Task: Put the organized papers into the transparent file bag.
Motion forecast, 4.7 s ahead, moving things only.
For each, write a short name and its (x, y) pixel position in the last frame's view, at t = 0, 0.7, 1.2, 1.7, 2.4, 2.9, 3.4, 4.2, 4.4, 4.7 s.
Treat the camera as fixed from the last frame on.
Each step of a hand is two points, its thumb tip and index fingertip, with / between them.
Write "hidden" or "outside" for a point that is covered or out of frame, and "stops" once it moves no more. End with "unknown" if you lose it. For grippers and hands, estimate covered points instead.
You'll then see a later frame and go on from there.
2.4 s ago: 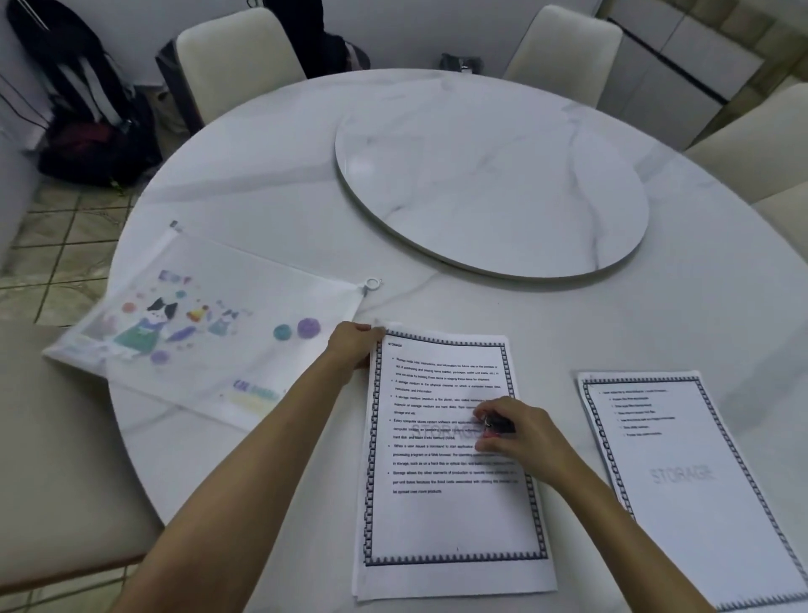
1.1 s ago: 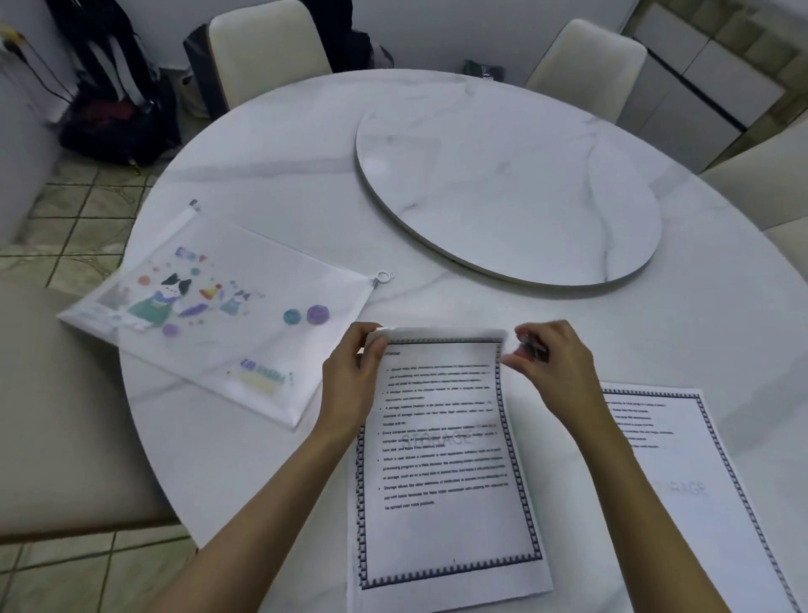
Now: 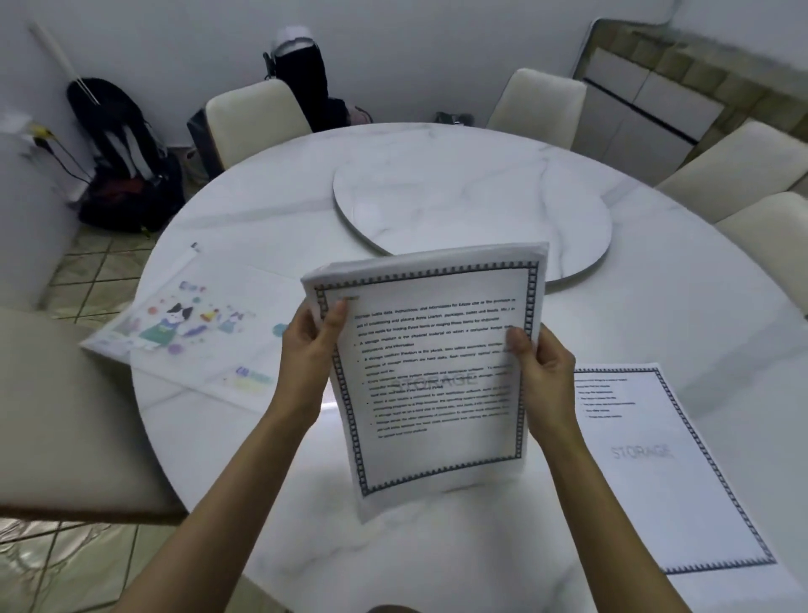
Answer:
printed paper stack with full text page: (432, 377) (445, 350) (423, 466) (407, 477) (410, 472) (409, 471) (414, 476) stops
small red stapler: hidden hidden (524, 395) (519, 391) (505, 356) (443, 342) (423, 357) (418, 361) (422, 356) (422, 364)
left hand: (345, 299)/(351, 294) (378, 346)/(368, 324) (337, 346)/(341, 350) (344, 361)/(347, 367) (360, 361)/(365, 362) (378, 359)/(382, 361) (396, 360)/(397, 356) (401, 364)/(399, 360) (404, 361)/(405, 351) (413, 362)/(413, 351)
right hand: (509, 327)/(499, 326) (500, 361)/(492, 350) (472, 424)/(462, 417) (505, 394)/(521, 377) (496, 369)/(498, 346) (426, 359)/(424, 334) (408, 380)/(399, 342) (404, 382)/(391, 351) (410, 377)/(395, 344) (409, 387)/(402, 361)

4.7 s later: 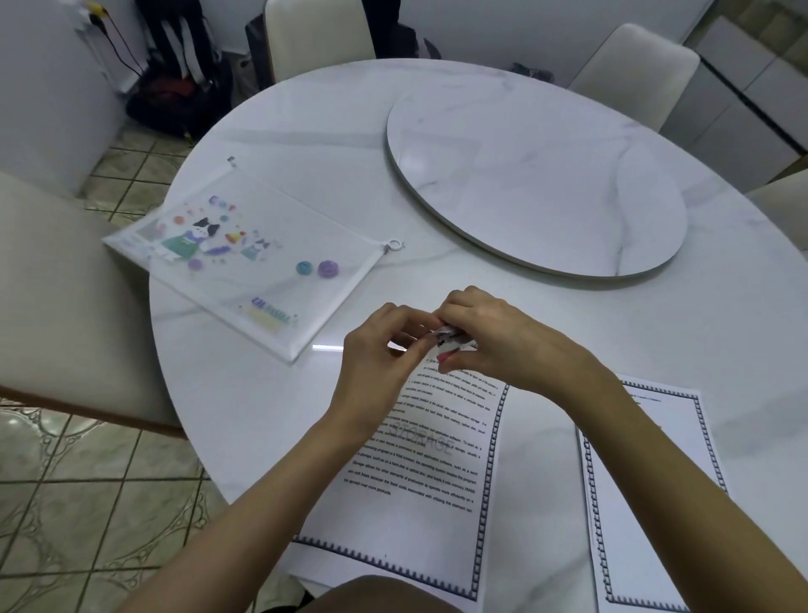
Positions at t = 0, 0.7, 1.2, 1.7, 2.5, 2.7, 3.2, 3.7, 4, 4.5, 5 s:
printed paper stack with full text page: (414, 461) (409, 464) (411, 464) (410, 457) (406, 463) (404, 465) (406, 455) (458, 428) (572, 458) (617, 484) (609, 484)
small red stapler: (452, 341) (449, 337) (443, 337) (440, 332) (528, 379) (550, 406) stops
left hand: (441, 336)/(444, 325) (419, 352)/(417, 347) (416, 348)/(416, 344) (417, 342)/(414, 338) (371, 374)/(369, 356) (368, 383)/(368, 369) (368, 377)/(372, 358) (415, 363)/(415, 343) (569, 419)/(564, 391) (643, 450)/(613, 409) (614, 453)/(609, 431)
right hand: (430, 361)/(428, 332) (433, 350)/(422, 324) (434, 349)/(423, 325) (445, 334)/(431, 320) (511, 382)/(522, 355) (536, 404)/(551, 385) (530, 386)/(547, 360) (559, 416)/(543, 407) (690, 442)/(681, 454) (731, 473)/(719, 455) (723, 483)/(718, 461)

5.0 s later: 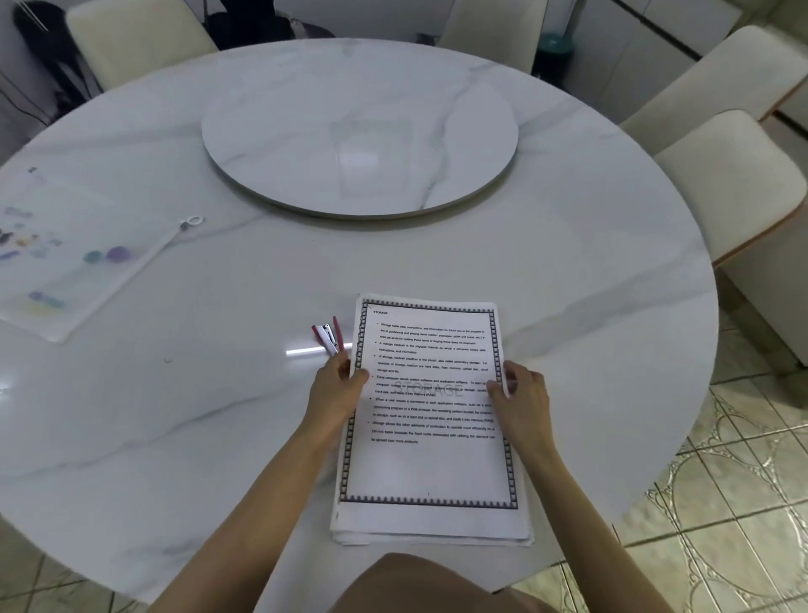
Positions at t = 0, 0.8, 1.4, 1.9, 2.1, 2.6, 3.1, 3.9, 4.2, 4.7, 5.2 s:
printed paper stack with full text page: (429, 411) (435, 388) (454, 316) (446, 346) (449, 393) (447, 403) (467, 395) stops
transparent zip file bag with cartoon print: (73, 255) (73, 255) (73, 255) (73, 255) (73, 255) (73, 255) (73, 255) (73, 255) (71, 270) (94, 279) (133, 309)
left hand: (364, 371)/(370, 353) (363, 332)/(363, 317) (369, 366)/(373, 343) (375, 373)/(377, 351) (389, 398)/(385, 387) (367, 426)/(363, 406) (236, 397)/(247, 380) outside outside outside (4, 303)/(5, 288)
right hand: (493, 383)/(500, 364) (508, 345)/(506, 334) (506, 365)/(502, 346) (517, 370)/(519, 368) (522, 388)/(522, 377) (521, 404)/(523, 383) (421, 339)/(416, 324) (149, 230)/(157, 223) (139, 217)/(157, 206) (155, 232)/(167, 228) (196, 294)/(201, 290)

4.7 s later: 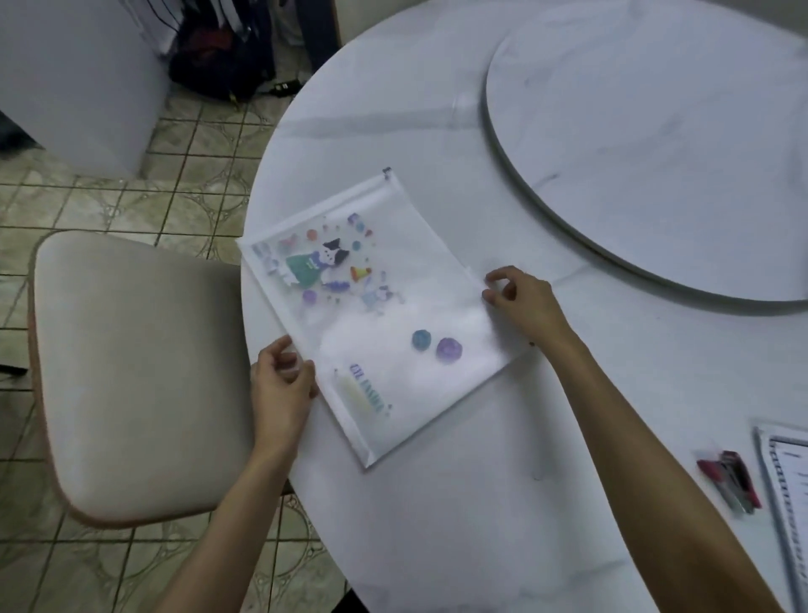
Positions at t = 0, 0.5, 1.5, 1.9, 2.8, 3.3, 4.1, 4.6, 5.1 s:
printed paper stack with full text page: (788, 506) (788, 506) (788, 506) (788, 506) (788, 506) (781, 554) (786, 561) (777, 545) outside
small red stapler: (730, 482) (730, 482) (755, 496) (748, 473) outside stops
transparent zip file bag with cartoon print: (379, 316) (456, 383) (562, 483) (566, 483) (623, 525) stops
left hand: (304, 358)/(289, 336) (364, 381)/(353, 355) (487, 487)/(474, 442) (512, 486)/(489, 442) (685, 541)/(717, 524) outside outside/(796, 552) outside (719, 540)/(684, 489)
right hand: (486, 289)/(487, 278) (570, 399)/(565, 387) (749, 504)/(756, 480) (728, 462)/(732, 455) outside outside outside outside outside

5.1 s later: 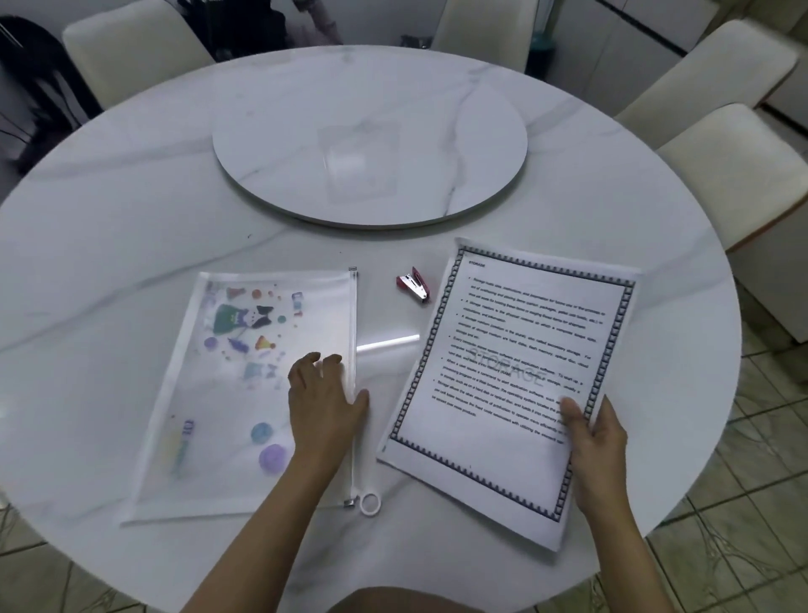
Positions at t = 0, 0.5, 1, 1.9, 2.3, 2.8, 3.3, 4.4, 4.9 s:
printed paper stack with full text page: (511, 382) (518, 372) (463, 356) (420, 373) (438, 369) (459, 364) (450, 365) (348, 358) (324, 351)
transparent zip file bag with cartoon print: (255, 392) (248, 388) (249, 389) (261, 382) (271, 378) (278, 379) (299, 370) (325, 362) (316, 354)
left hand: (362, 392)/(336, 362) (337, 377)/(328, 360) (325, 373)/(324, 352) (340, 367)/(336, 342) (358, 371)/(370, 337) (365, 372)/(368, 332) (383, 386)/(391, 338) (394, 357)/(406, 313) (384, 353)/(397, 309)
right hand: (566, 396)/(568, 371) (567, 386)/(571, 369) (505, 369)/(507, 354) (472, 370)/(464, 357) (492, 363)/(484, 350) (513, 348)/(503, 338) (496, 345)/(484, 336) (405, 348)/(394, 338) (401, 356)/(387, 354)

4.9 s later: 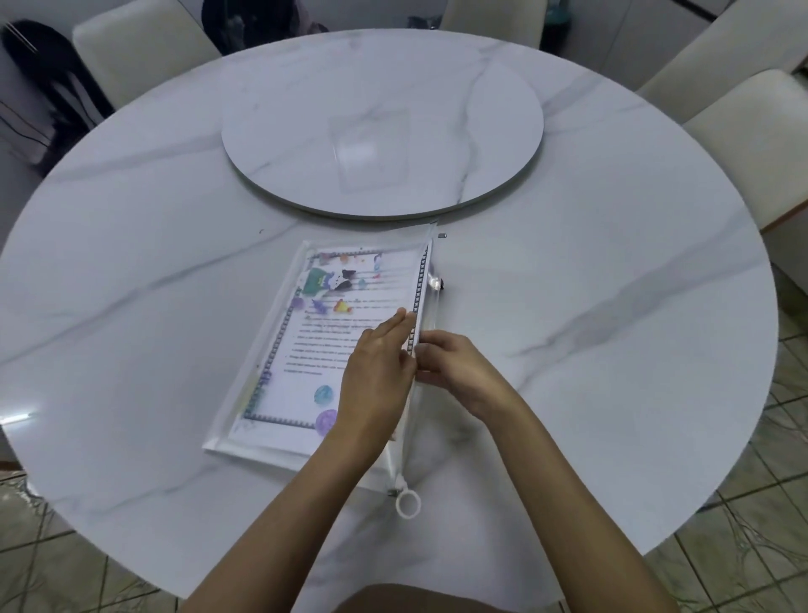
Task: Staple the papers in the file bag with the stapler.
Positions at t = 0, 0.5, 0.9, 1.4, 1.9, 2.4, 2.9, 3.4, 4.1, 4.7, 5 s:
printed paper stack with full text page: (338, 348) (334, 347) (334, 347) (324, 336) (310, 347) (301, 366) (295, 374) (303, 390) (356, 394) (415, 424) (413, 431)
transparent zip file bag with cartoon print: (331, 351) (329, 355) (324, 353) (303, 341) (286, 351) (275, 370) (263, 379) (268, 396) (324, 406) (399, 436) (400, 438)
left hand: (399, 349)/(411, 304) (389, 402)/(398, 365) (363, 509)/(382, 468) (350, 457)/(364, 447) (336, 469)/(343, 464) (309, 487)/(318, 474) (277, 511)/(283, 493) (268, 540)/(275, 520) (234, 394)/(221, 350) (326, 403)/(315, 394) (328, 403)/(312, 386)
right hand: (417, 351)/(402, 350) (436, 421)/(429, 415) (409, 456)/(404, 446) (386, 445)/(374, 461) (381, 422)/(365, 435) (397, 351)/(387, 366) (413, 321)/(408, 331) (417, 311)/(413, 314) (417, 337)/(406, 326) (485, 354)/(486, 355) (483, 312)/(486, 302)

